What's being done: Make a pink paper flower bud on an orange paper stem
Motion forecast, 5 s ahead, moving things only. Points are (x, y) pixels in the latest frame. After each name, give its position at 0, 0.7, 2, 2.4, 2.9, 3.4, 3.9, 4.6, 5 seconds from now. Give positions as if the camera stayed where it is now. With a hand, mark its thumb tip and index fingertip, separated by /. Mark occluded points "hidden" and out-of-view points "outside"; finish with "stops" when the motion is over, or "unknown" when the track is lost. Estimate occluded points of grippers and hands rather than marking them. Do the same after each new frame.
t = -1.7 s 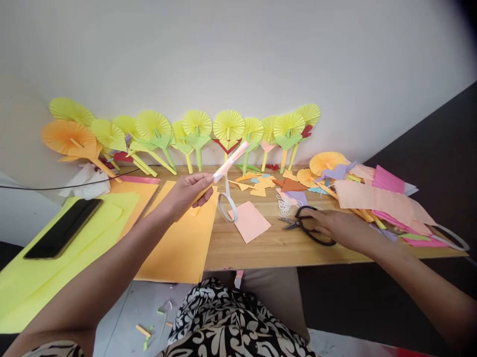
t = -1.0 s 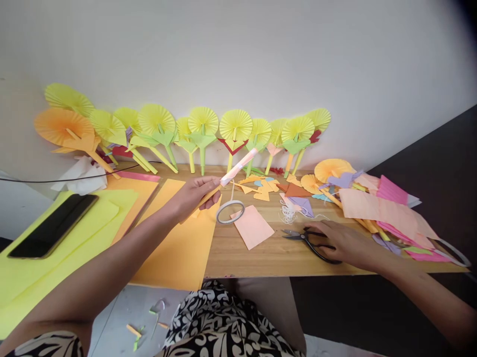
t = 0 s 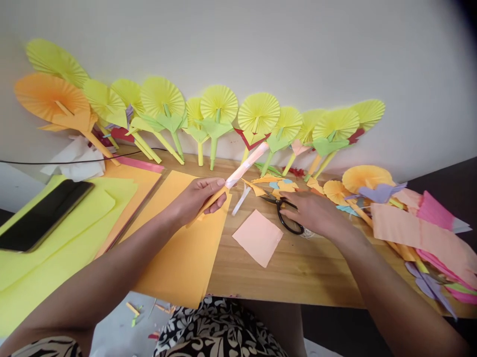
orange paper stem with rolled pink bud: (236, 177) (238, 176) (236, 185) (234, 177) (234, 179) (239, 185) stops
white tape roll: (241, 201) (236, 225) (236, 259) (231, 247) (257, 255) (248, 243) stops
left hand: (225, 180)/(223, 200) (226, 188)/(231, 188) (223, 196)/(228, 205) (230, 192)/(238, 180) (230, 189)/(233, 183) (234, 198)/(237, 182) (236, 199)/(240, 184) (237, 196)/(241, 190) (240, 204)/(243, 194)
right hand: (283, 205)/(279, 192) (238, 188)/(235, 198) (234, 199)/(230, 209) (236, 194)/(230, 205) (229, 198)/(221, 203) (233, 193)/(233, 194) (234, 191)/(236, 202) (232, 197)/(235, 204) (230, 201)/(232, 206)

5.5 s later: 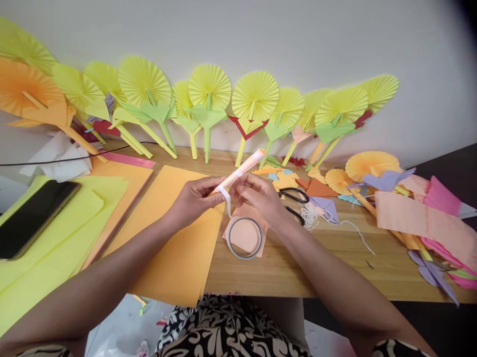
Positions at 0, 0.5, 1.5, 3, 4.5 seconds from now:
orange paper stem with rolled pink bud: (233, 177) (235, 178) (235, 177) (227, 169) (235, 176)
white tape roll: (244, 238) (243, 237) (244, 237) (244, 239) (252, 226)
left hand: (229, 197)/(234, 179) (228, 197)/(235, 182) (229, 195)/(238, 185) (220, 187)/(220, 198) (228, 187)/(228, 200)
right hand: (235, 187)/(232, 187) (233, 186)/(236, 189) (231, 189)/(234, 195) (222, 196)/(224, 205) (235, 186)/(240, 195)

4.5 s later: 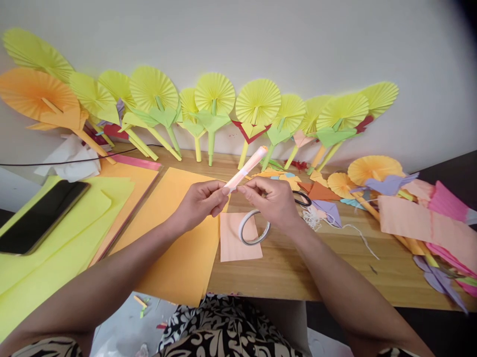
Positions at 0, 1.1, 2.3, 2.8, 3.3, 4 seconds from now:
orange paper stem with rolled pink bud: (238, 178) (262, 179) (307, 170) (307, 182) (304, 198) (294, 199)
white tape roll: (254, 227) (239, 208) (252, 210) (247, 210) (245, 211) (248, 205)
black scissors: (300, 200) (297, 208) (379, 220) (380, 241) (379, 263) (361, 251)
left hand: (231, 188)/(231, 201) (251, 186)/(242, 205) (286, 166)/(276, 169) (279, 170)/(275, 174) (282, 185)/(277, 190) (273, 186)/(271, 192)
right hand: (239, 188)/(243, 197) (316, 204)/(306, 195) (326, 203)/(304, 183) (329, 221)/(310, 173) (326, 227)/(309, 176) (319, 229)/(306, 167)

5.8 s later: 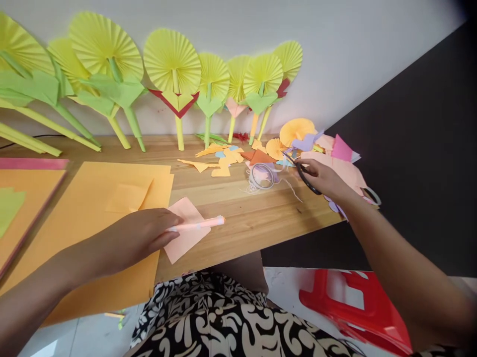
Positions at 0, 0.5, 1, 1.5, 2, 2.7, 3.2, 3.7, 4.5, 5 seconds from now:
orange paper stem with rolled pink bud: hidden (188, 228) (190, 240) (194, 248) (180, 235) (192, 209) (208, 213) (204, 215) (252, 211) (259, 171)
black scissors: (303, 175) (274, 188) (263, 168) (277, 174) (277, 174) (277, 174) (277, 174) (277, 174) (286, 171) (301, 168)
pink paper square: (186, 232) (186, 232) (186, 232) (185, 232) (186, 233) (211, 209) (211, 220) stops
right hand: (293, 173)/(292, 163) (273, 189)/(264, 175) (254, 171)/(256, 167) (202, 213)/(197, 201) (209, 215)/(205, 216) (231, 200)/(226, 187) (218, 198)/(208, 186) (276, 171)/(272, 166) (285, 179)/(282, 161) (292, 166)/(283, 165)

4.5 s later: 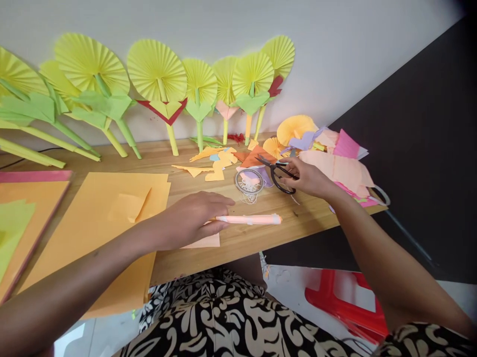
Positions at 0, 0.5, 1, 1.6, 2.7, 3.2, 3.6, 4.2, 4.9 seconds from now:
orange paper stem with rolled pink bud: (238, 219) (249, 176) (250, 160) (251, 141) (234, 146) (219, 142) (215, 142) (205, 147) (202, 148)
white tape roll: (249, 181) (249, 181) (249, 181) (249, 181) (239, 174) (229, 169) (226, 173) (224, 177) (224, 179)
black scissors: (281, 174) (293, 172) (293, 171) (329, 180) (363, 183) (287, 206) stops
left hand: (229, 223)/(230, 222) (245, 181)/(249, 180) unknown
right hand: (281, 181)/(279, 162) (285, 169)/(277, 168) (292, 166)/(284, 170) (330, 175)/(312, 174) (372, 178)/(343, 165) (290, 207)/(280, 193) (255, 175)/(250, 175) (246, 182)/(249, 188) (246, 182)/(244, 170)

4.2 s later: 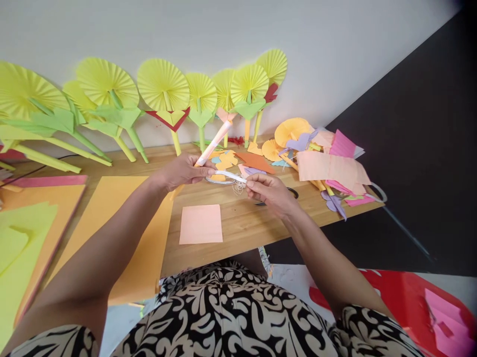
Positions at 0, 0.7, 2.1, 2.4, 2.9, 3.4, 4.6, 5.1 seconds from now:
orange paper stem with rolled pink bud: (207, 152) (205, 152) (188, 146) (188, 147) (188, 148) (190, 150) (185, 155) (191, 173)
white tape roll: (225, 178) (225, 179) (216, 171) (216, 170) (216, 171) (216, 177) (225, 175) (242, 170)
left hand: (218, 176)/(213, 174) (216, 175)/(208, 177) (201, 156)/(199, 171) (200, 157)/(196, 170) (200, 157)/(198, 170) (203, 160)/(201, 174) (202, 164)/(201, 177) (188, 179)/(192, 183)
right hand: (246, 183)/(248, 188) (245, 182)/(244, 171) (234, 188)/(221, 169) (235, 183)/(232, 181) (239, 173)/(241, 178) (232, 185)/(232, 189) (233, 188)/(228, 188) (246, 172)/(242, 159)

